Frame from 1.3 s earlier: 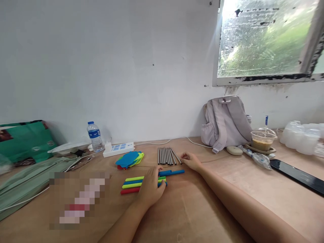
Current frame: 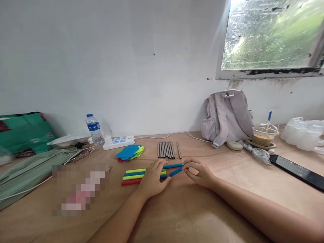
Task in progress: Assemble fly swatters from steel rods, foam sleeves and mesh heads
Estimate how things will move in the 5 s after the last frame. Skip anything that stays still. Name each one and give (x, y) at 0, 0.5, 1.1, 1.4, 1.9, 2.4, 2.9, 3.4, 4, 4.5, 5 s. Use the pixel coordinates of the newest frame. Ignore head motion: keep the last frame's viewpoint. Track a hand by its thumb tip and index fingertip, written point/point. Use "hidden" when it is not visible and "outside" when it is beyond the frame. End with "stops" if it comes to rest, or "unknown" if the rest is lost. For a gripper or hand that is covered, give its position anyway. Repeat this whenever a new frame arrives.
left hand: (169, 177)/(171, 165) (169, 179)/(170, 166) (168, 181)/(172, 170) (165, 180)/(172, 169) (165, 178)/(170, 166) (144, 180)/(152, 173) (129, 185)/(133, 180) (124, 183)/(129, 178) (120, 184)/(128, 181) (121, 185)/(128, 183) (123, 184)/(129, 182)
right hand: (185, 171)/(181, 171) (188, 171)/(181, 168) (184, 172)/(180, 167) (184, 171)/(181, 168) (183, 171)/(180, 170) (184, 171)/(181, 170) (185, 171)/(181, 170) (184, 170)/(180, 168) (168, 189)/(162, 181) stops

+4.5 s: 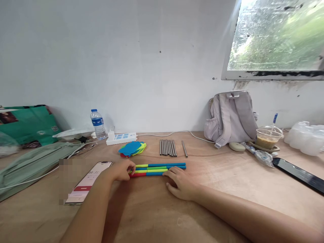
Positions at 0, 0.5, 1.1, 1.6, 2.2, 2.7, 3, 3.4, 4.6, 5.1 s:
steel rod: (185, 148) (185, 148) (185, 148) (185, 148) (185, 148) (182, 147) (177, 147) stops
left hand: (124, 179)/(130, 178) (126, 178)/(132, 177) (149, 176)/(152, 175) (155, 177)/(162, 164) (155, 175)/(163, 167) (155, 175)/(164, 167) (156, 176)/(164, 167) (156, 175)/(164, 167) (128, 154)/(134, 155) (132, 155)/(135, 157)
right hand: (169, 186)/(163, 176) (170, 185)/(164, 178) (183, 171)/(177, 167) (184, 169)/(177, 164) (184, 166)/(178, 163) (185, 155)/(182, 154) (182, 154)/(179, 153) (180, 153)/(176, 151) (193, 153)/(191, 153) (193, 157)/(191, 157)

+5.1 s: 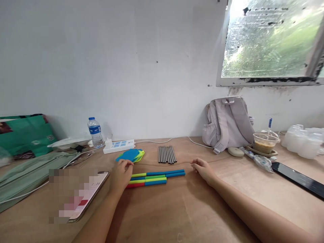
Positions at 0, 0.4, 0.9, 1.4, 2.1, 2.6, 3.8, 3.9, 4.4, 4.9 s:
steel rod: (174, 154) (174, 154) (174, 154) (174, 154) (180, 153) (183, 153) (207, 159) (206, 160) (209, 161) (209, 160)
blue foam sleeve: (176, 174) (176, 174) (176, 174) (181, 175) (181, 177) (186, 175) (187, 183) stops
left hand: (130, 164)/(133, 166) (169, 182)/(173, 178) (174, 180)/(176, 176) (175, 180)/(179, 177) (168, 180)/(171, 174) (180, 187)/(186, 175) (186, 182)/(187, 174) (187, 183)/(187, 174) (188, 187)/(187, 176) (189, 190)/(192, 182)
right hand: (192, 165)/(191, 164) (186, 164)/(177, 160) (184, 164)/(176, 161) (183, 165)/(176, 160) (187, 163)/(183, 157) (189, 160)/(187, 162) (199, 166)/(196, 167) (196, 169)/(193, 170) (197, 171)/(195, 172) (198, 170)/(197, 172)

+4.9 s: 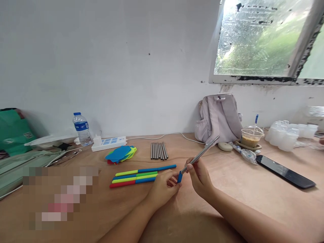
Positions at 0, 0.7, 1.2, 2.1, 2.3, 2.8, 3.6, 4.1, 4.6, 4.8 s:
steel rod: (200, 155) (194, 154) (182, 154) (179, 156) (178, 159) (180, 161) (124, 214) (159, 192) (174, 166) (178, 162)
blue foam sleeve: (180, 178) (180, 177) (178, 177) (178, 177) (178, 181) (178, 182) (154, 188) (177, 176) (197, 167) (202, 163)
blue mesh swatter head: (118, 154) (118, 154) (118, 154) (118, 154) (118, 154) (121, 153) (119, 153) (121, 152) (129, 154) (145, 159)
left hand: (180, 185)/(183, 177) (180, 186)/(184, 176) (179, 185)/(183, 179) (177, 185)/(181, 183) (176, 186)/(180, 178) (119, 161)/(121, 154) (122, 160)/(124, 155) (117, 154)/(119, 152) (117, 152)/(117, 150) (134, 153)/(134, 153)
right hand: (189, 165)/(188, 167) (186, 164)/(185, 164) (178, 171)/(176, 172) (180, 169)/(176, 170) (179, 171)/(177, 174) (180, 174)/(177, 172) (141, 215)/(135, 200) (172, 190)/(169, 189) (181, 167)/(179, 167) (186, 164)/(185, 162)

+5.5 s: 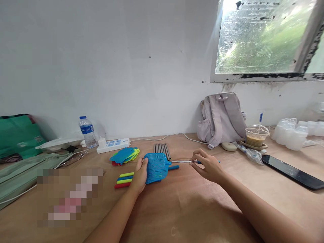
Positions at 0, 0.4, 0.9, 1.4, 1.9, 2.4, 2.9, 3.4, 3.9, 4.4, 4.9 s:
steel rod: (184, 161) (184, 162) (185, 164) (187, 168) (186, 167) (200, 150) (210, 156) stops
blue foam sleeve: (207, 162) (206, 162) (206, 162) (208, 163) (206, 164) (214, 157) (224, 169) stops
blue foam sleeve: (172, 167) (172, 167) (172, 167) (172, 167) (172, 167) (172, 167) (172, 167) (166, 169) (173, 166) (168, 176) (157, 169)
blue mesh swatter head: (155, 167) (155, 168) (157, 169) (159, 172) (159, 171) (185, 140) (198, 145) stops
left hand: (149, 157)/(149, 158) (148, 157)/(148, 158) (158, 164)/(150, 157) (160, 169)/(151, 160) (161, 169)/(151, 157) (148, 162)/(142, 150) (150, 165)/(150, 159) (154, 171)/(158, 170) (159, 175)/(161, 170) (167, 178)/(169, 176) (162, 171)/(162, 170)
right hand: (192, 163)/(192, 162) (191, 163)/(190, 163) (193, 166)/(190, 165) (193, 168)/(190, 167) (191, 170)/(190, 167) (209, 156)/(205, 153) (217, 159)/(213, 158) (176, 171)/(170, 166) (178, 166)/(176, 164) (172, 170)/(173, 173) (173, 159)/(169, 156)

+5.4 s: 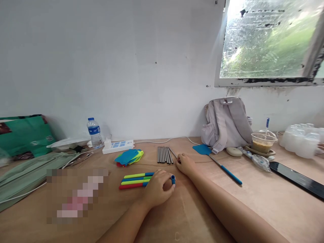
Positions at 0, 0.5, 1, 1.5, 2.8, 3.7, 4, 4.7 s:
blue foam sleeve: (173, 180) (177, 185) (180, 185) (182, 179) (182, 184) (184, 186) (188, 185) (204, 176)
steel rod: (174, 155) (178, 155) (197, 158) (196, 160) (179, 159) (187, 162) stops
blue mesh swatter head: (127, 157) (127, 157) (127, 157) (127, 157) (127, 157) (129, 156) (129, 155) (147, 158)
left hand: (172, 185)/(175, 185) (176, 191)/(180, 189) (176, 192)/(180, 189) (177, 187)/(178, 186) (152, 166)/(154, 163) (122, 165)/(124, 155) (121, 162)/(124, 155) (139, 154)/(136, 153)
right hand: (177, 161)/(178, 162) (183, 158)/(183, 161) (190, 165)/(189, 170) (188, 169)/(186, 169) (177, 181)/(176, 174) (186, 175)/(181, 171) (185, 175)/(182, 173) (193, 173)/(189, 172)

